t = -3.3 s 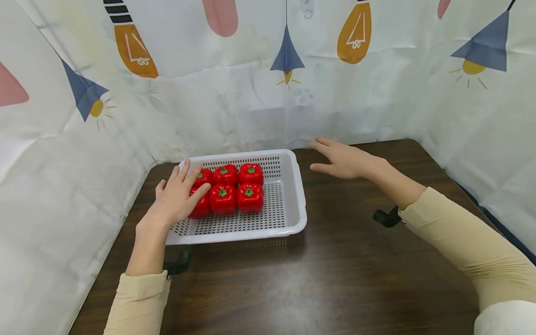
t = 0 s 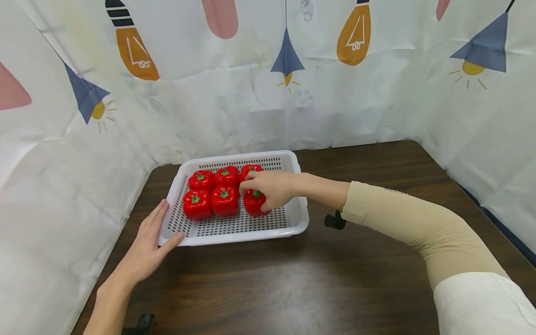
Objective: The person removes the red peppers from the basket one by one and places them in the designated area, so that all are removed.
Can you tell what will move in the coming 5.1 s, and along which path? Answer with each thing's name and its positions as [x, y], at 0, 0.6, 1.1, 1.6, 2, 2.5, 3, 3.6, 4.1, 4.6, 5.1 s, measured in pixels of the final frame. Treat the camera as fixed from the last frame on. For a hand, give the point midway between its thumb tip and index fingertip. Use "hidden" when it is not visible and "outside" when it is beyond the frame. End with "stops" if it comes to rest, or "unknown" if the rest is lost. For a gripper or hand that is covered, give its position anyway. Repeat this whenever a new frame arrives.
red bell pepper: [257, 201] [270, 182] [295, 169] [320, 165] [324, 172] [321, 175] [315, 172] stops
right hand: [244, 207] [258, 186] [284, 171] [310, 167] [314, 173] [312, 175] [306, 172] [306, 167] [287, 152] [256, 165] [240, 172]

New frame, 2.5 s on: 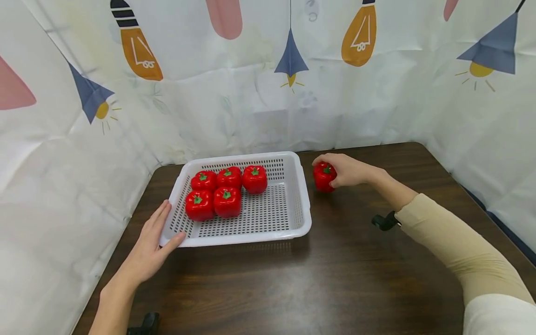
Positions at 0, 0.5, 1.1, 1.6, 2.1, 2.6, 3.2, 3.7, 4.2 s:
right hand: [316, 177] [309, 173] [309, 169] [291, 153] [259, 166] [243, 172] [239, 181] [241, 187] [245, 183]

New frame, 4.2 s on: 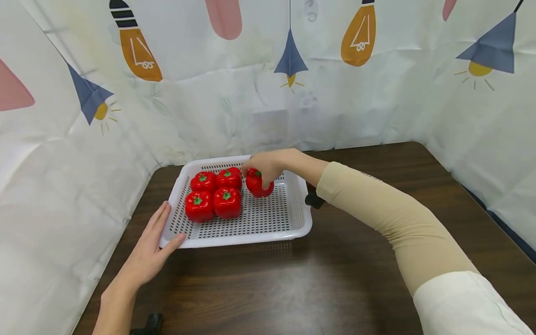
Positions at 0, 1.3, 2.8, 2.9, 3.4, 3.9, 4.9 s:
red bell pepper: [260, 183] [301, 160] [331, 199] [331, 200] [328, 198] [326, 195] [324, 191]
right hand: [245, 184] [290, 162] [321, 201] [322, 202] [319, 200] [318, 197] [293, 171]

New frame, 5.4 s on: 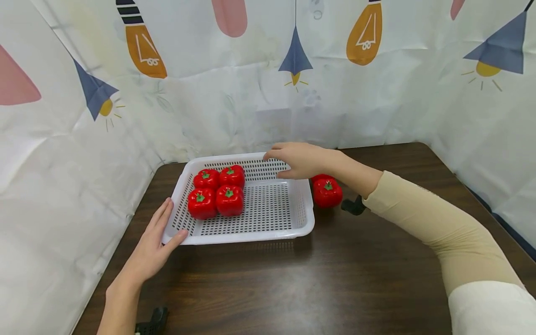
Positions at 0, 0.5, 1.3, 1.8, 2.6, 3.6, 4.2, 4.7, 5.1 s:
red bell pepper: [229, 200] [229, 200] [229, 202] [234, 204] [244, 203] [269, 184] [293, 167] [317, 156] [336, 157]
right hand: [262, 172] [234, 182] [214, 204] [217, 209] [228, 205] [255, 186] [280, 169] [306, 156] [326, 157]

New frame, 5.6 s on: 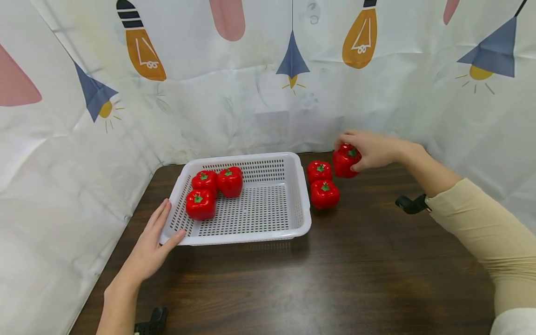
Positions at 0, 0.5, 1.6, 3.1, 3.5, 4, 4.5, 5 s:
red bell pepper: [348, 161] [350, 170] [343, 172] stops
right hand: [339, 161] [342, 169] [333, 172] [280, 160] [257, 167] [237, 173] [221, 183] [217, 184]

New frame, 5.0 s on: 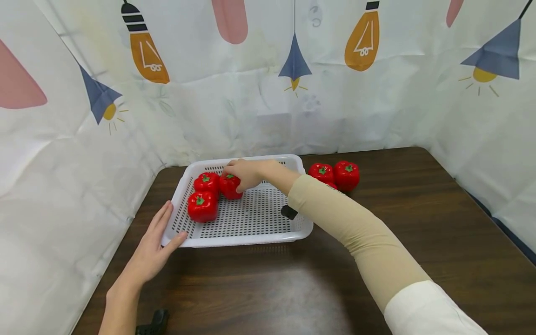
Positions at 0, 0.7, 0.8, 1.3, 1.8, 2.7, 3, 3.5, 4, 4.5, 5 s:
red bell pepper: [231, 185] [232, 188] [232, 188] [234, 192] [238, 193] [247, 186] [253, 182] [269, 170] [293, 162] [315, 161] [334, 161]
right hand: [219, 185] [217, 185] [217, 186] [219, 193] [223, 196] [234, 190] [240, 185] [257, 174] [281, 166] [303, 163] [323, 163]

